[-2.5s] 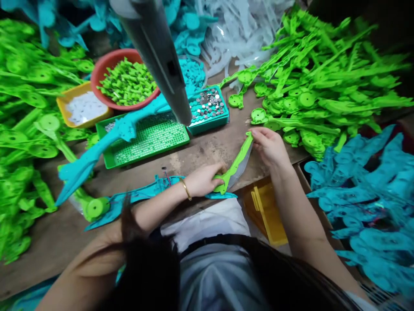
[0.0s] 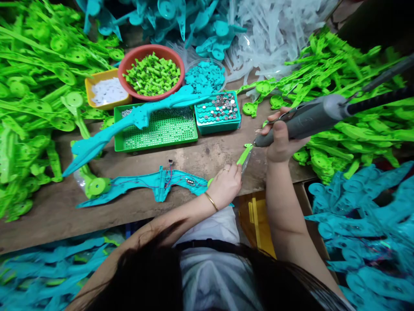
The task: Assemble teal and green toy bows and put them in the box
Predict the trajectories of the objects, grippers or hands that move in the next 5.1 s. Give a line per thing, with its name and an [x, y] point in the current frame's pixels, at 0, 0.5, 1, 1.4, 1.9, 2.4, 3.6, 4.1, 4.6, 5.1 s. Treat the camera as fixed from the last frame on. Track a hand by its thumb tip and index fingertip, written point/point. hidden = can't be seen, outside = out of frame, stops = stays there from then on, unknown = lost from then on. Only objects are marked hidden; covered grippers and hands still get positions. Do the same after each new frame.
green bow limb with clear insert: [243, 160] [242, 159] [242, 159] [238, 168] [235, 168] [235, 167] [220, 180] [216, 171] stops
teal bow half with wiring: [162, 181] [162, 181] [162, 181] [162, 181] [162, 181] [162, 181] [163, 179] [171, 175] [167, 182] [164, 182]
grey electric screwdriver: [305, 120] [301, 119] [299, 116] [318, 150] [290, 163] [281, 164] [269, 162] [232, 109] [192, 111] [192, 111]
left hand: [239, 180]/[241, 167] [238, 179]/[241, 166] [239, 179]/[240, 165] [237, 195]/[234, 172] [233, 193]/[232, 176] [230, 189]/[232, 176] [214, 212]/[218, 201] [162, 189]/[161, 177] [164, 194]/[158, 182] [166, 192]/[161, 182]
right hand: [277, 120]/[282, 111] [272, 120]/[279, 110] [269, 115]/[272, 113] [276, 152]/[277, 138] [260, 168]/[260, 153] [243, 167]/[251, 156] [222, 172]/[230, 156] [223, 154]/[238, 134] [164, 168]/[160, 166] [164, 173]/[159, 169]

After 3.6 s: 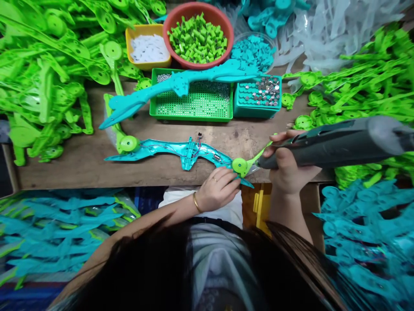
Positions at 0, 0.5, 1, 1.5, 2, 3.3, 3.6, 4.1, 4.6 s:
green bow limb with clear insert: [252, 162] [251, 153] stops
teal bow half with wiring: [190, 152] [194, 152] [188, 157] [188, 156] [191, 155] [188, 161] [189, 161] [185, 159] [185, 161]
grey electric screwdriver: [340, 144] [311, 84] [276, 49] stops
left hand: [237, 191]/[242, 183] [190, 160]/[189, 150] [190, 166]/[185, 154] [193, 164]/[188, 154] [190, 158]/[194, 155] [154, 165]/[157, 159] [156, 165]/[158, 159] [157, 166]/[157, 159] [173, 169]/[175, 164]
right hand: [278, 148]/[285, 136] [285, 131]/[304, 114] [193, 141]/[188, 139] [196, 145]/[191, 141] [196, 147]/[192, 146] [193, 153]/[193, 154] [196, 154]/[195, 153] [162, 158]/[165, 160] [204, 152]/[203, 151]

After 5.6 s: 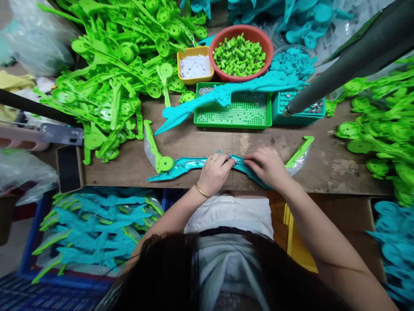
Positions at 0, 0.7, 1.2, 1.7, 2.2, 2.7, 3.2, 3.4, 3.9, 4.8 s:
right hand: [245, 161]/[245, 161] [250, 171]/[251, 166] [249, 175]/[247, 174] [256, 182]/[253, 174] [246, 168]/[242, 161] [240, 164]/[243, 164] [239, 164]/[241, 165] [241, 163]/[239, 162] [242, 161]/[243, 164] [241, 162]/[243, 163]

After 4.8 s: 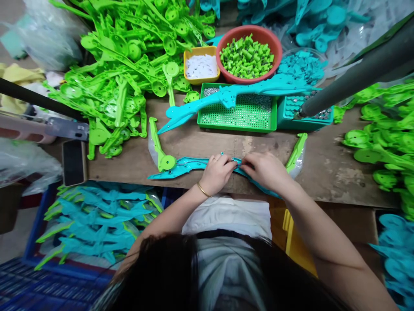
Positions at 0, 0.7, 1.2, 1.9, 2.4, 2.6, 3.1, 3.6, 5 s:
left hand: [236, 166]/[236, 165] [234, 166]/[237, 165] [233, 166]/[237, 165] [238, 164]/[236, 165] [238, 164]/[238, 164] [238, 164]/[237, 165] [238, 164]/[238, 164] [237, 165]/[237, 166] [248, 175]/[249, 166]
right hand: [243, 165]/[244, 167] [243, 164]/[244, 167] [243, 164]/[243, 168] [243, 165]/[243, 167] [242, 167]/[242, 168] [243, 166]/[242, 169] [243, 165]/[242, 166] [243, 165]/[243, 167] [256, 164]/[254, 161]

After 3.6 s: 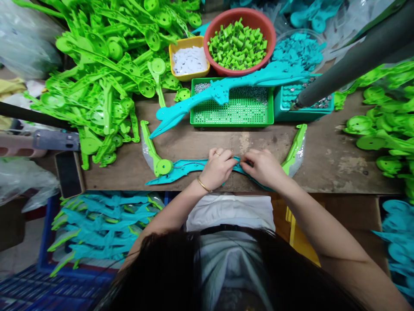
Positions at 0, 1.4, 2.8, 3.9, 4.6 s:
left hand: [235, 163]/[235, 164] [248, 173]/[247, 163] [248, 176]/[244, 166] [259, 189]/[259, 177] [237, 178]/[234, 164]
right hand: [242, 163]/[242, 165] [255, 161]/[252, 158] [260, 175]/[260, 177] [262, 188]/[263, 183] [260, 180]/[261, 175]

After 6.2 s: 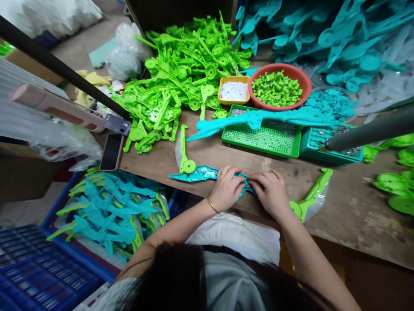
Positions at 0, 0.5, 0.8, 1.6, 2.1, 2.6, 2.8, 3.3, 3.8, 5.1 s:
teal bow cover half: [254, 119] [254, 119] [254, 119] [254, 119] [254, 119] [254, 119] [254, 119] [254, 117] [231, 114] [254, 177]
left hand: [245, 183]/[245, 181] [244, 182]/[246, 181] [249, 192]/[249, 186] [248, 202]/[250, 188] [247, 201]/[247, 187] [248, 201]/[249, 184] [245, 185]/[243, 168] [235, 125]/[240, 113] [215, 121]/[215, 109] [166, 175]/[169, 176]
right hand: [251, 181]/[248, 180] [252, 179]/[251, 181] [251, 180]/[251, 181] [270, 188]/[268, 188] [263, 194]/[263, 189] [261, 198]/[263, 188] [262, 195]/[263, 188] [289, 201]/[292, 192] [331, 210]/[330, 203] [293, 217]/[295, 189]

